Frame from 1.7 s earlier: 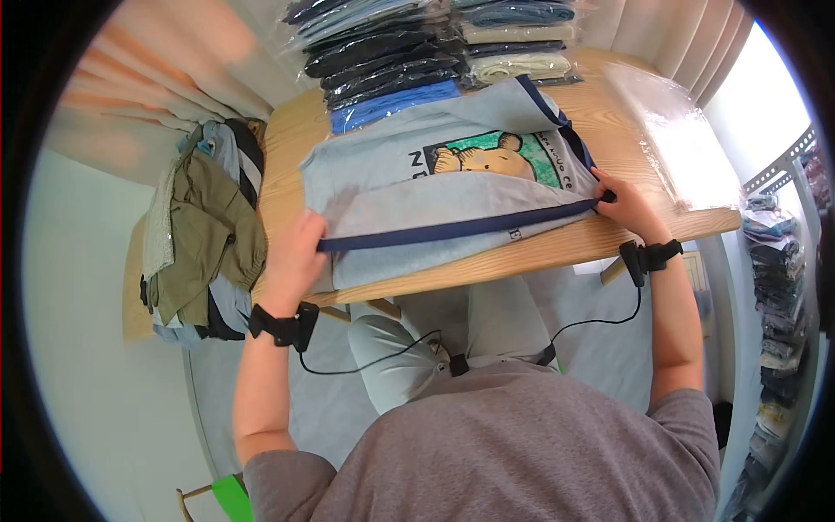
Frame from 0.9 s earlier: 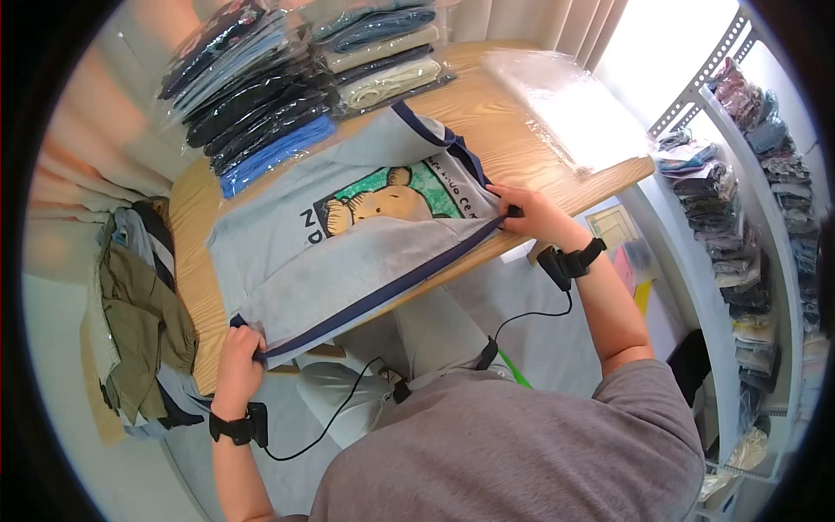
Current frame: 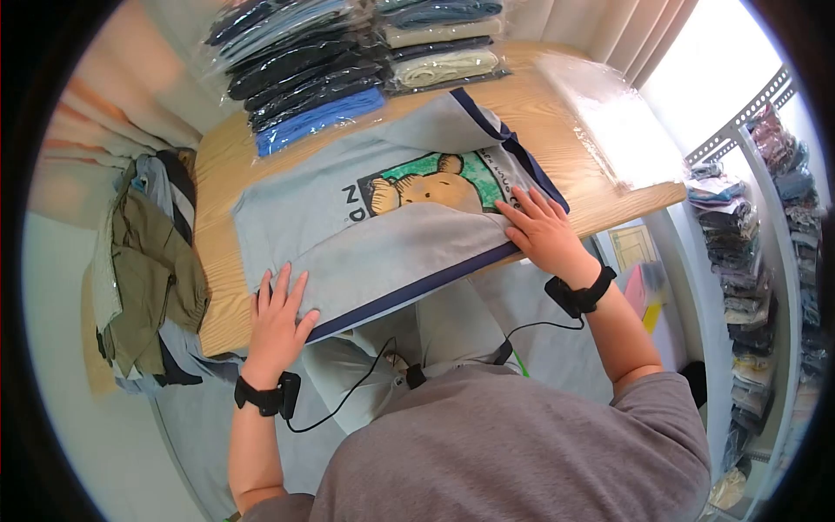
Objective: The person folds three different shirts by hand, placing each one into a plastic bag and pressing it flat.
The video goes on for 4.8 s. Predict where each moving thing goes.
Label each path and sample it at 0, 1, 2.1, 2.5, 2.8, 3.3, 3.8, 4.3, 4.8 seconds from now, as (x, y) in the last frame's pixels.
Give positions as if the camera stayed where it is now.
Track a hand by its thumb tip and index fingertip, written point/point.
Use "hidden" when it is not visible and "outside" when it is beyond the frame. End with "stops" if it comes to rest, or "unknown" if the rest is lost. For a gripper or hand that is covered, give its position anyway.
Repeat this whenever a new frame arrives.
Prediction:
grey shirt with navy trim and bear print: (398, 219) (385, 214) (378, 209) (380, 237) (388, 235) (391, 210) (416, 206) (415, 219) (435, 207)
left hand: (314, 316)/(302, 277) (253, 201)/(247, 179) (229, 204)/(229, 195) (238, 273)/(246, 256) (248, 286)/(262, 265) (444, 238)/(439, 177) (435, 264)/(457, 223) (406, 201)/(370, 155) (307, 182)/(304, 160)
right hand: (507, 231)/(499, 202) (441, 103)/(457, 108) (509, 25)/(499, 34) (567, 91)/(551, 94) (553, 129)/(541, 133) (453, 189)/(464, 216) (510, 148)/(493, 128) (505, 156)/(493, 136) (511, 150)/(503, 126)

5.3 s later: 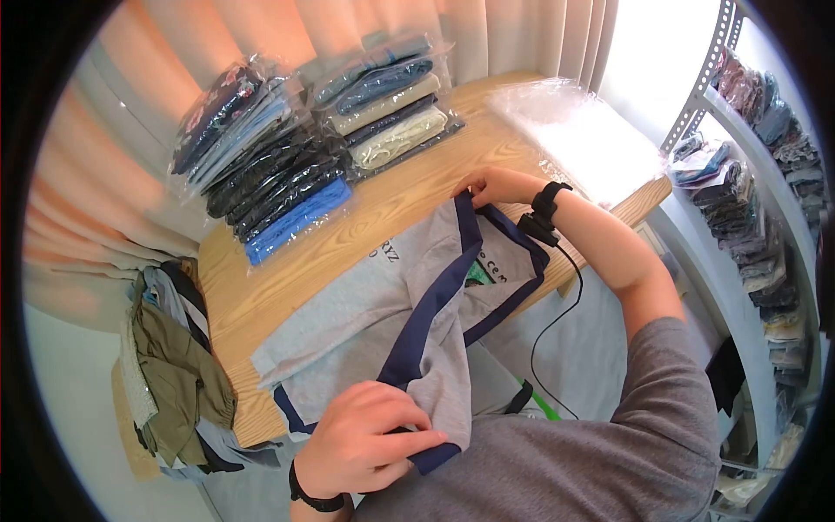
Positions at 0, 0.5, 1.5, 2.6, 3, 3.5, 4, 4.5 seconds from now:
grey shirt with navy trim and bear print: (407, 303) (388, 316) (396, 315) (379, 324) (380, 325) (386, 328) (391, 315) (386, 319)
left hand: (400, 452)/(435, 440) (285, 438)/(294, 425) (383, 484)/(383, 475) (238, 351)/(229, 335) (244, 350)/(244, 344) (378, 351)/(381, 322) (398, 344)/(403, 330) (405, 361)/(419, 331)
right hand: (476, 212)/(454, 193) (474, 216)/(450, 195) (469, 211)/(449, 189) (456, 199)/(468, 205) (453, 196)/(467, 199) (443, 245)/(404, 228) (447, 230)/(416, 223) (449, 234)/(416, 225)

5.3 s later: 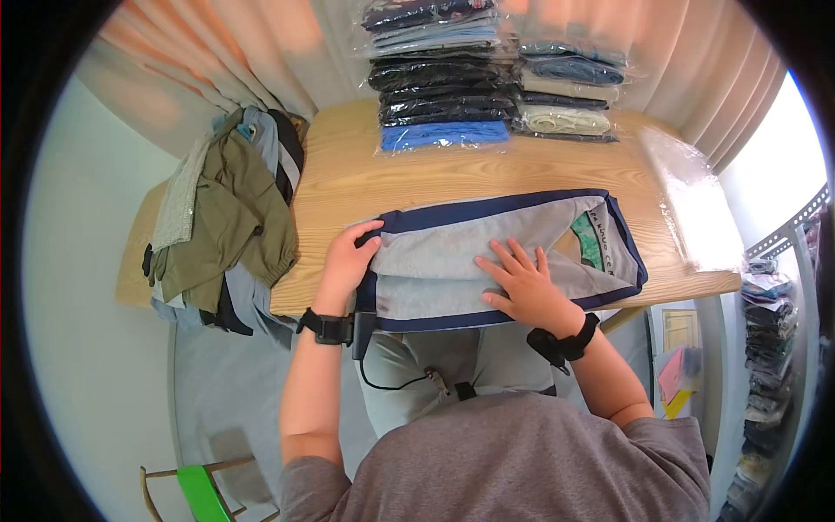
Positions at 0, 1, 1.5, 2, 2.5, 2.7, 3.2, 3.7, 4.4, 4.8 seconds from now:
grey shirt with navy trim and bear print: (496, 258) (493, 260) (499, 261) (542, 256) (552, 256) (544, 253) (524, 260) (514, 260) (572, 244) (579, 246)
left hand: (377, 237)/(380, 223) (387, 255)/(348, 260) (375, 249)/(377, 252) (475, 219)/(465, 214) (477, 218)/(478, 216) (444, 239)/(436, 233) (441, 252)/(434, 250) (426, 243)/(424, 252) (554, 216)/(542, 204) (591, 271)/(587, 239)
right hand: (488, 298)/(481, 261) (560, 223)/(572, 193) (453, 300)/(449, 263) (522, 247)/(498, 239) (524, 250)/(513, 239) (526, 248)/(517, 236) (503, 264)/(519, 215) (506, 248)/(506, 218) (557, 261)/(538, 242) (583, 261)/(558, 246)

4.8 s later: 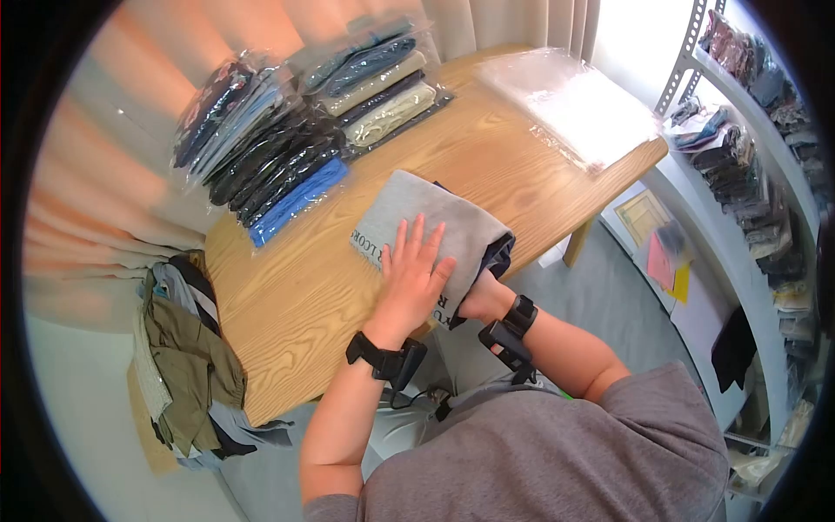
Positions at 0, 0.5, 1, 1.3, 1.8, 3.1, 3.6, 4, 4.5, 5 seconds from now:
grey shirt with navy trim and bear print: (433, 241) (437, 243) (433, 234) (431, 232) (429, 233) (423, 241) (426, 251) (373, 225) (384, 259) (391, 259)
left hand: (453, 262)/(439, 229) (465, 264)/(444, 227) (469, 274)/(460, 236) (468, 267)/(458, 230) (465, 274)/(453, 233) (417, 225)/(412, 199) (395, 220)/(392, 213) (351, 278)/(343, 251) (432, 317)/(414, 273) (428, 330)/(432, 300)
right hand: (449, 251)/(418, 251) (521, 286)/(514, 271) (498, 259)/(502, 251) (490, 250)/(499, 245) (510, 244)/(507, 230) (471, 232)/(462, 208) (470, 235)/(466, 196) (455, 186)/(441, 165) (462, 249)/(463, 232) (429, 245)/(416, 249)

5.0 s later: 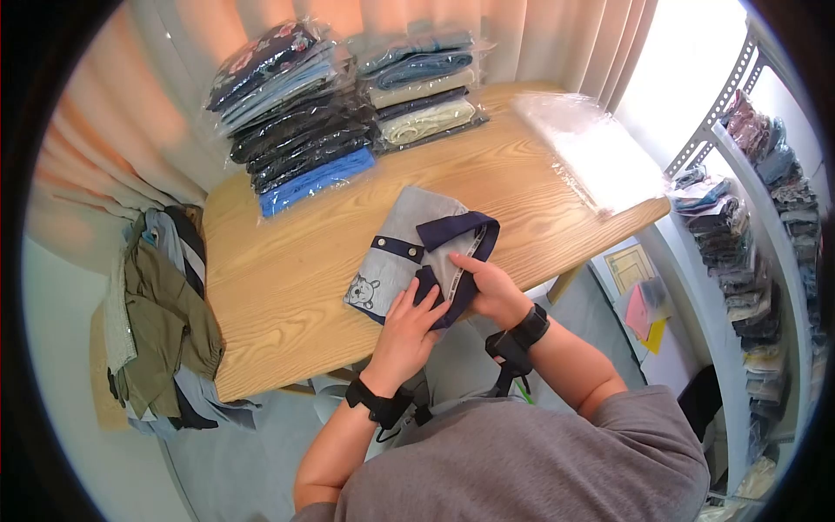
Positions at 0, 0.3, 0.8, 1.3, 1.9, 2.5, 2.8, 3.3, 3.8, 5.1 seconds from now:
grey shirt with navy trim and bear print: (420, 254) (420, 262) (417, 260) (430, 252) (429, 255) (424, 267) (424, 267) (412, 266) (440, 264) (378, 376)
clear plastic bag: hidden hidden hidden (593, 143) (596, 146) (473, 197) (380, 252) (318, 284) (301, 295) (288, 318)
left hand: (436, 331)/(448, 303) (426, 332)/(430, 306) (424, 313)/(405, 268) (427, 312)/(405, 268) (428, 312)/(405, 268) (422, 273)/(421, 242) (340, 307)/(336, 276) (270, 339)/(262, 319) (267, 345)/(257, 328) (316, 367)/(309, 326)
right hand: (454, 250)/(439, 251) (525, 195)/(534, 192) (442, 266)/(426, 230) (591, 191)/(591, 191) (598, 168)/(600, 172) (464, 333)/(452, 318) (531, 269)/(516, 269) (461, 264)/(454, 266) (491, 255)/(476, 241) (435, 332)/(408, 326)

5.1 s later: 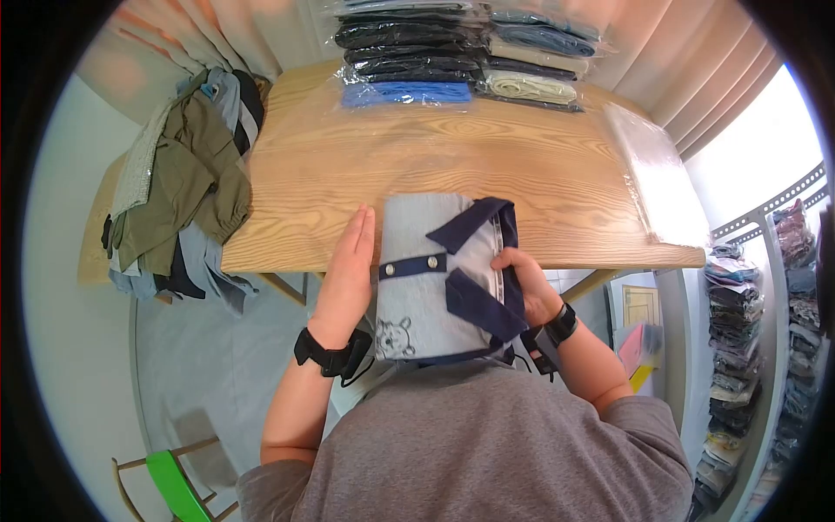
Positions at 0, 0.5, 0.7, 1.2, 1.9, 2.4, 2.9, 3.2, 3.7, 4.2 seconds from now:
grey shirt with navy trim and bear print: (446, 277) (438, 224) (426, 228) (381, 208) (379, 207) (357, 211) (358, 175) (360, 201) (334, 160) (348, 156)
clear plastic bag: (350, 196) (343, 197) (338, 200) (320, 197) (323, 200) (321, 198) (321, 183) (326, 195) (339, 195) (352, 201)
left hand: (355, 259)/(371, 211) (357, 260)/(375, 209) (349, 260)/(366, 210) (347, 277)/(357, 229) (437, 301)/(418, 258) (430, 283)/(413, 250) (418, 303)/(408, 261) (404, 296)/(397, 263) (388, 318)/(392, 295) (380, 320)/(387, 293)
right hand: (493, 265)/(465, 251) (472, 225)/(457, 210) (453, 228)/(441, 221) (414, 215)/(399, 207) (413, 209)/(403, 207) (386, 222)/(372, 217) (386, 185)/(375, 180) (390, 204)/(378, 203) (351, 170)/(346, 170) (365, 165)/(357, 176)

